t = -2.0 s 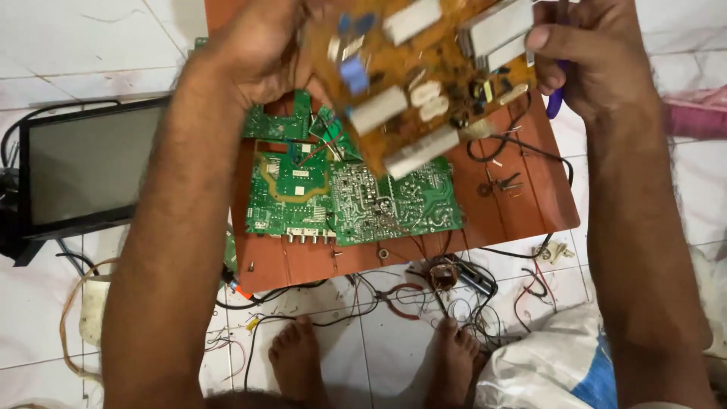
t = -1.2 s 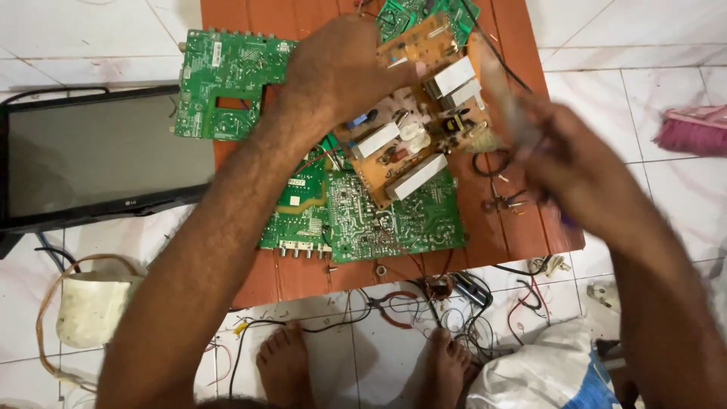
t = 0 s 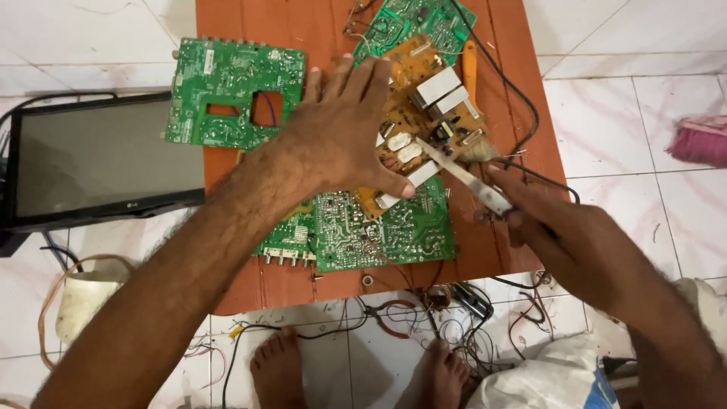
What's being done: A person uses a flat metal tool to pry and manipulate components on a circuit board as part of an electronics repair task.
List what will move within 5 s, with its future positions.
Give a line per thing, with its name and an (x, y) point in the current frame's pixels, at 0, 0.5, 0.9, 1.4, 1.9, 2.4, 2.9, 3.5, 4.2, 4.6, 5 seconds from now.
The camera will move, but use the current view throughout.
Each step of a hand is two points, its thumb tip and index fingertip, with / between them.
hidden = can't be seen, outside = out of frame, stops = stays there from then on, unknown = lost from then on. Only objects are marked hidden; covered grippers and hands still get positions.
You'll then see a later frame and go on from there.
orange-brown circuit board with silver heatsinks: (398, 120) (389, 125) (388, 120) (385, 123) stops
flat metal knife with purple handle: (495, 201) (486, 187) (483, 180) (480, 181) (483, 181) (492, 173) (478, 179) (477, 179) (477, 175) (480, 174) (468, 171)
left hand: (404, 195)/(383, 62) (407, 198)/(421, 75) (415, 184)/(418, 121) (415, 181)/(415, 131) (415, 183)/(411, 144) (416, 185)/(424, 129) (414, 183)/(415, 136) (413, 179)/(415, 134) (414, 178)/(404, 144) stops
right hand: (517, 229)/(493, 171) (510, 214)/(483, 173) (519, 205)/(481, 164) (513, 202)/(472, 163) (510, 197)/(473, 166) (516, 184)/(486, 159) (503, 192)/(473, 164) (502, 196)/(475, 169) (500, 190)/(472, 164) (503, 189)/(475, 168) (493, 187)/(467, 162)

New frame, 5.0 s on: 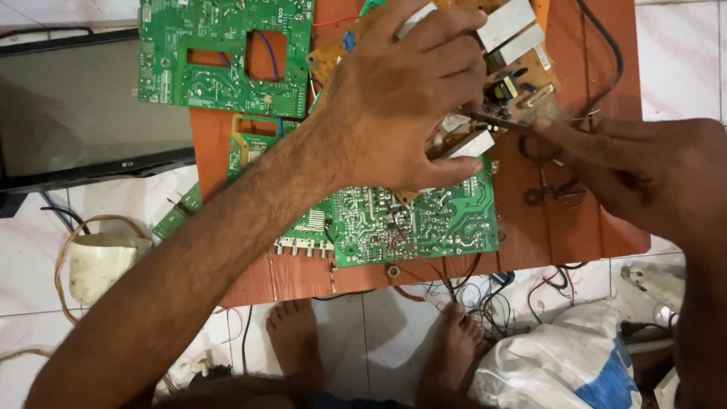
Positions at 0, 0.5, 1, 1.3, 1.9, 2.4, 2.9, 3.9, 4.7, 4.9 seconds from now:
flat metal knife with purple handle: (541, 134) (551, 141) (553, 143) (551, 146) (556, 147) (552, 144) (553, 142) stops
left hand: (476, 152)/(468, 101) (470, 150)/(479, 92) (473, 150)/(476, 94) (474, 152)/(468, 103) (473, 154)/(473, 100) (472, 153)/(461, 107) (472, 155)/(479, 86) (467, 151)/(470, 92) stops
right hand: (574, 156)/(543, 122) (585, 161)/(552, 123) (587, 161)/(551, 127) (577, 166)/(545, 133) (592, 171)/(552, 132) (586, 162)/(547, 134) (584, 157)/(548, 116) (575, 152)/(537, 119) stops

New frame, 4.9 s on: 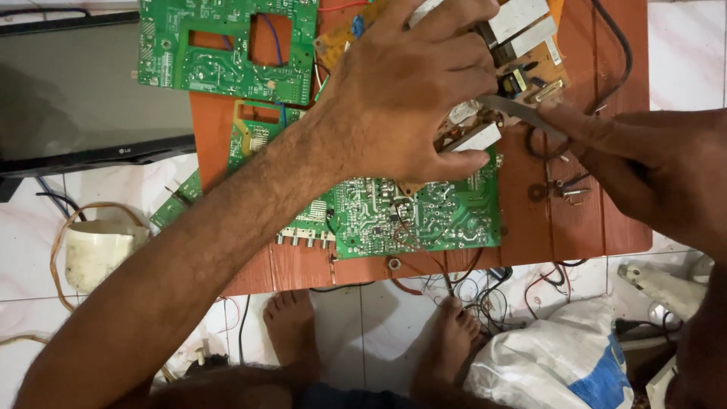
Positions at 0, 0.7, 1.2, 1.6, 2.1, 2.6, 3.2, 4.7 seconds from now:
left hand: (481, 141)/(485, 83) (474, 144)/(481, 84) (473, 147)/(470, 92) (476, 148)/(480, 86) (482, 144)/(478, 85) (479, 143)/(484, 92) (480, 144)/(479, 86) (479, 142)/(489, 84)
right hand: (582, 148)/(546, 112) (577, 146)/(543, 117) (569, 148)/(538, 117) (570, 142)/(539, 117) (585, 157)/(546, 123) (580, 160)/(549, 118) (572, 149)/(547, 127) (583, 152)/(556, 117)

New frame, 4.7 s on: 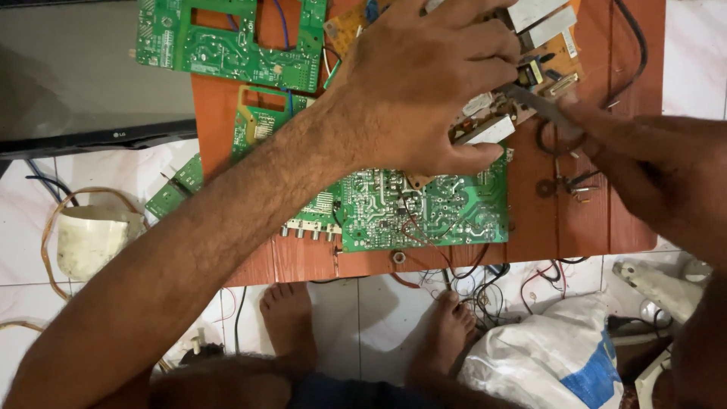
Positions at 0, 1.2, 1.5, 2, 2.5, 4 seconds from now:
left hand: (494, 132)/(508, 71) (491, 136)/(488, 79) (492, 136)/(490, 81) (492, 138)/(487, 86) (494, 136)/(500, 79) (490, 141)/(486, 83)

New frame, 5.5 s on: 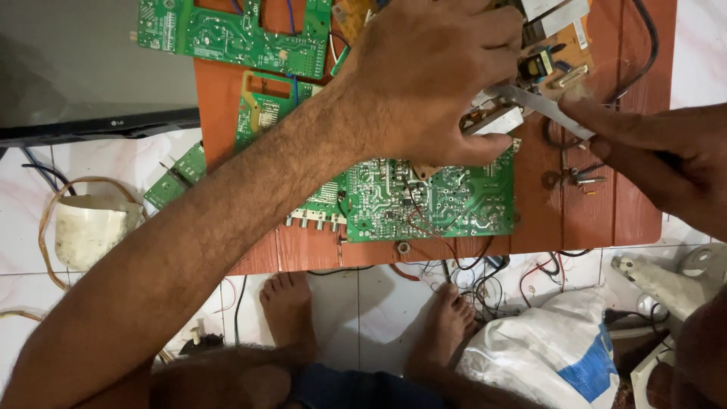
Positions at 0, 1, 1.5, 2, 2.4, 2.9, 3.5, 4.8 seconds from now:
flat metal knife with purple handle: (583, 132) (575, 123) (569, 123) (565, 127) (571, 123) (572, 115) (578, 106) (574, 116)
left hand: (506, 125)/(502, 67) (500, 129)/(490, 78) (505, 126)/(511, 65) (502, 126)/(500, 62) (505, 130)/(502, 67) (500, 134)/(482, 74) (497, 133)/(494, 67) (502, 122)/(505, 69)
right hand: (610, 148)/(570, 111) (600, 140)/(561, 105) (592, 140)/(567, 97) (586, 145)/(559, 104) (586, 138)/(562, 106) (588, 134)/(555, 96) (592, 120)/(560, 91) (593, 132)/(562, 95)

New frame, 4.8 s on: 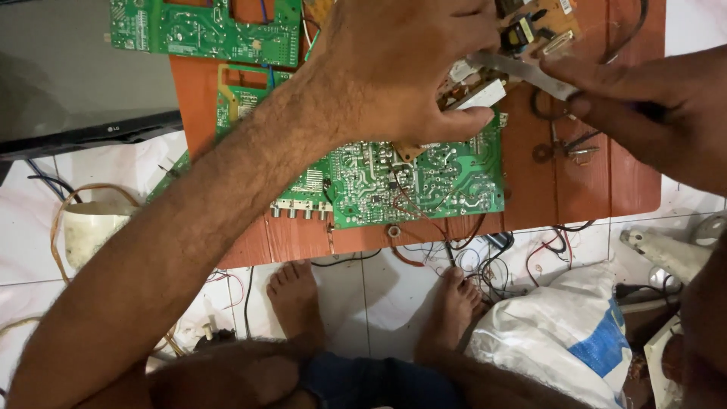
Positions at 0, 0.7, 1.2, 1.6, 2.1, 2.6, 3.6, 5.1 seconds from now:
orange-brown circuit board with silver heatsinks: (441, 24) (444, 32) (446, 37) (441, 39) (442, 43) (443, 45) (441, 35) (445, 35)
flat metal knife with purple handle: (566, 91) (548, 98) (554, 102) (558, 95) (553, 93) (557, 92) (554, 87) (549, 96)
left hand: (484, 102)/(481, 46) (484, 107)/(482, 49) (487, 108)/(480, 56) (486, 105)/(501, 39) (485, 106)/(486, 46) (481, 102)/(486, 49) (486, 96)/(491, 32) (483, 97)/(473, 57)
right hand: (587, 106)/(551, 69) (569, 113)/(541, 75) (576, 116)/(537, 83) (577, 106)/(548, 70) (570, 108)/(542, 71) (573, 106)/(538, 72) (576, 99)/(542, 67) (570, 108)/(541, 74)

